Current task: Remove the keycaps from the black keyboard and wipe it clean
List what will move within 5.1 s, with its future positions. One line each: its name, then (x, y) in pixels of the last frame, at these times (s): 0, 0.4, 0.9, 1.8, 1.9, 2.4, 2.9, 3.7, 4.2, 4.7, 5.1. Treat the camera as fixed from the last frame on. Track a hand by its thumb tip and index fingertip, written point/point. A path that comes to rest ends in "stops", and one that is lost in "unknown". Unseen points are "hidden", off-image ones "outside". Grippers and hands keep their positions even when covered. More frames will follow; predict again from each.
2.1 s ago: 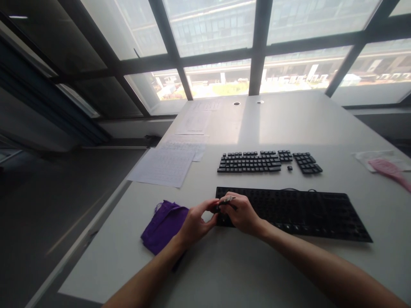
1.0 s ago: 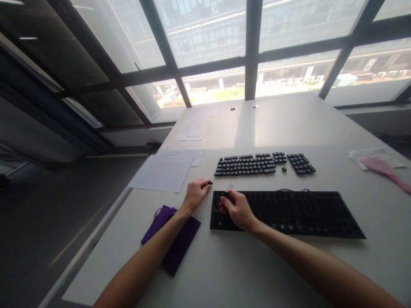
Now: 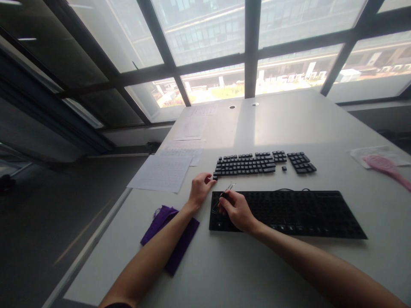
wire keycap puller: (225, 195) (221, 206) (216, 221) (223, 214) (223, 214) (225, 207) (223, 210) (224, 203) stops
small black keycap: hidden hidden hidden hidden hidden (220, 223) (218, 220) (218, 216) (208, 208) (214, 185) (222, 180)
left hand: (216, 180)/(212, 177) (207, 202)/(210, 200) (212, 221)/(217, 224) (223, 229)/(222, 225) (222, 229)/(222, 225) (221, 227)/(221, 220) (218, 225)/(219, 216) (217, 223)/(223, 218) (210, 210)/(210, 203) (215, 189)/(216, 181) (222, 182)/(224, 181)
right hand: (219, 199)/(221, 203) (220, 212)/(221, 217) (218, 226)/(219, 235) (225, 218)/(221, 224) (224, 218)/(222, 224) (222, 213)/(221, 216) (222, 212)/(223, 220) (222, 209)/(223, 214) (223, 206)/(223, 209) stops

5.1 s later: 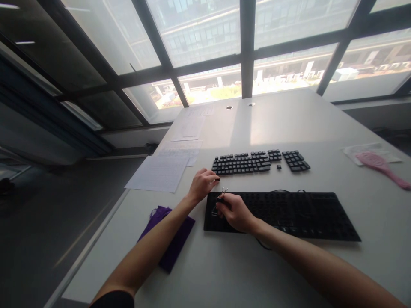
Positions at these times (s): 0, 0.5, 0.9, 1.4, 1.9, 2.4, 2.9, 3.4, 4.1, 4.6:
wire keycap puller: (220, 199) (220, 199) (222, 197) (225, 204) (218, 211) (218, 220) (224, 212) (228, 208) (228, 202) (230, 198)
small black keycap: hidden hidden hidden hidden hidden hidden hidden (221, 224) (221, 217) (215, 208)
left hand: (218, 181)/(220, 180) (217, 179)/(219, 178) (215, 179)/(218, 176) (214, 216)/(220, 215) (211, 224)/(218, 221) (211, 224)/(218, 223) (224, 231)/(222, 227) (225, 229)/(223, 216) (220, 226)/(221, 211) (215, 214)/(216, 205)
right hand: (217, 205)/(219, 208) (217, 205)/(218, 207) (218, 203)/(219, 207) (224, 210)/(225, 215) (221, 218)/(224, 224) (220, 225)/(221, 232) (224, 220)/(223, 224) (223, 214)/(223, 219) (225, 208)/(226, 214) (226, 202)/(228, 206)

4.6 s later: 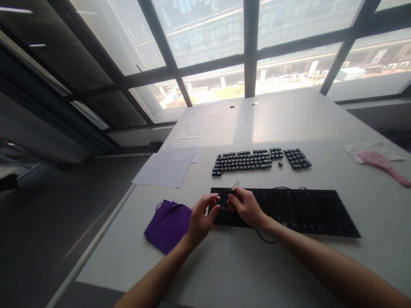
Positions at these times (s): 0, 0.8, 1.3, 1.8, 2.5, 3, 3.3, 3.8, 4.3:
wire keycap puller: (232, 192) (232, 193) (232, 192) (233, 193) (261, 194) (263, 200) (261, 202) (259, 220) (262, 221)
small black keycap: (218, 200) (225, 176) stops
left hand: (218, 206)/(219, 198) (227, 178)/(226, 178) (226, 175)/(224, 174) (226, 174)/(224, 173) (242, 217)/(244, 214) (249, 227)/(246, 219) stops
right hand: (229, 196)/(230, 200) (229, 196)/(230, 201) (229, 196)/(230, 200) (229, 196)/(230, 201) (258, 198)/(257, 202) (260, 206)/(262, 211) (261, 211)/(261, 216) (261, 221)/(257, 227) (263, 222)/(258, 228)

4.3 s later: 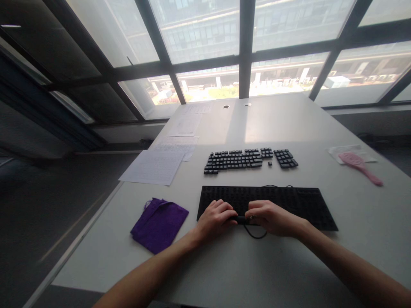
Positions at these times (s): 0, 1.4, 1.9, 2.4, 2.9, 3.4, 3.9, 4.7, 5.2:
wire keycap puller: (250, 217) (264, 189) (263, 190) (263, 190) (262, 190) (262, 190) (262, 191) stops
black spacebar keycap: (236, 219) (230, 196) (220, 172) (222, 169) (235, 172) (232, 171) stops
left hand: (237, 223)/(236, 216) (227, 201)/(229, 201) (220, 177)/(218, 173) (224, 171)/(221, 167) (235, 175)/(236, 173) (233, 173)/(234, 171) (232, 171)/(232, 169) (251, 226)/(248, 220) (250, 220)/(248, 219)
right hand: (251, 219)/(246, 224) (260, 193)/(256, 198) (259, 194)/(255, 199) (260, 193)/(256, 199) (259, 193)/(255, 198) (259, 194)/(255, 199) (259, 194)/(255, 199) (263, 190)/(258, 194) (262, 190)/(258, 195)

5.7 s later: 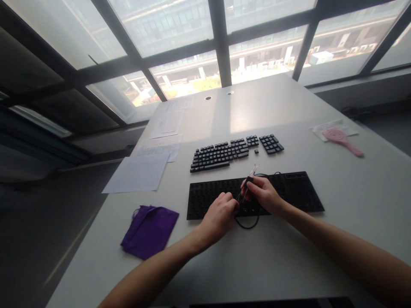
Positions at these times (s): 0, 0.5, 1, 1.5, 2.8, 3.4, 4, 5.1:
wire keycap puller: (249, 181) (249, 180) (249, 180) (249, 180) (247, 193) (247, 209) (250, 204) (252, 197)
left hand: (236, 208)/(238, 211) (231, 212)/(234, 210) (232, 217)/(236, 214) (232, 220)/(238, 213) (248, 217)/(242, 206) (248, 214)/(244, 211) (251, 215)/(246, 211) (243, 211)/(247, 196)
right hand: (246, 183)/(243, 188) (247, 183)/(243, 188) (246, 183)/(242, 188) (247, 182)/(243, 187) (247, 200)/(251, 208) (248, 213)/(250, 219) (246, 207)/(248, 213) (247, 201)/(247, 206)

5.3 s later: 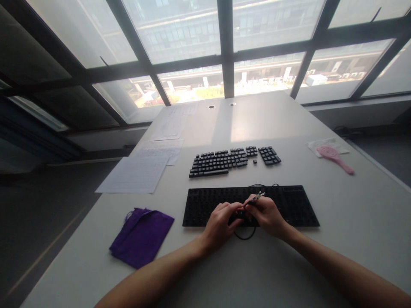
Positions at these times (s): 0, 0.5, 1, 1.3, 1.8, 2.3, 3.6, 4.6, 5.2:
wire keycap puller: (252, 201) (254, 200) (256, 194) (257, 195) (256, 194) (262, 189) (255, 208) (257, 208) (262, 198)
small black keycap: (241, 213) (243, 212) (232, 192) (232, 170) stops
left hand: (242, 220)/(243, 209) (241, 216)/(245, 214) (233, 195)/(233, 189) (231, 174)/(231, 171) (234, 171)/(233, 171) (233, 171)/(233, 170) (249, 226)/(253, 216) (249, 219)/(254, 209) (250, 215)/(256, 212)
right hand: (246, 206)/(245, 210) (247, 203)/(245, 208) (249, 198)/(247, 202) (250, 198)/(249, 203) (249, 198)/(249, 204) (257, 190)/(254, 197) (251, 212)/(255, 220) (254, 210)/(252, 216) (255, 202)/(253, 207)

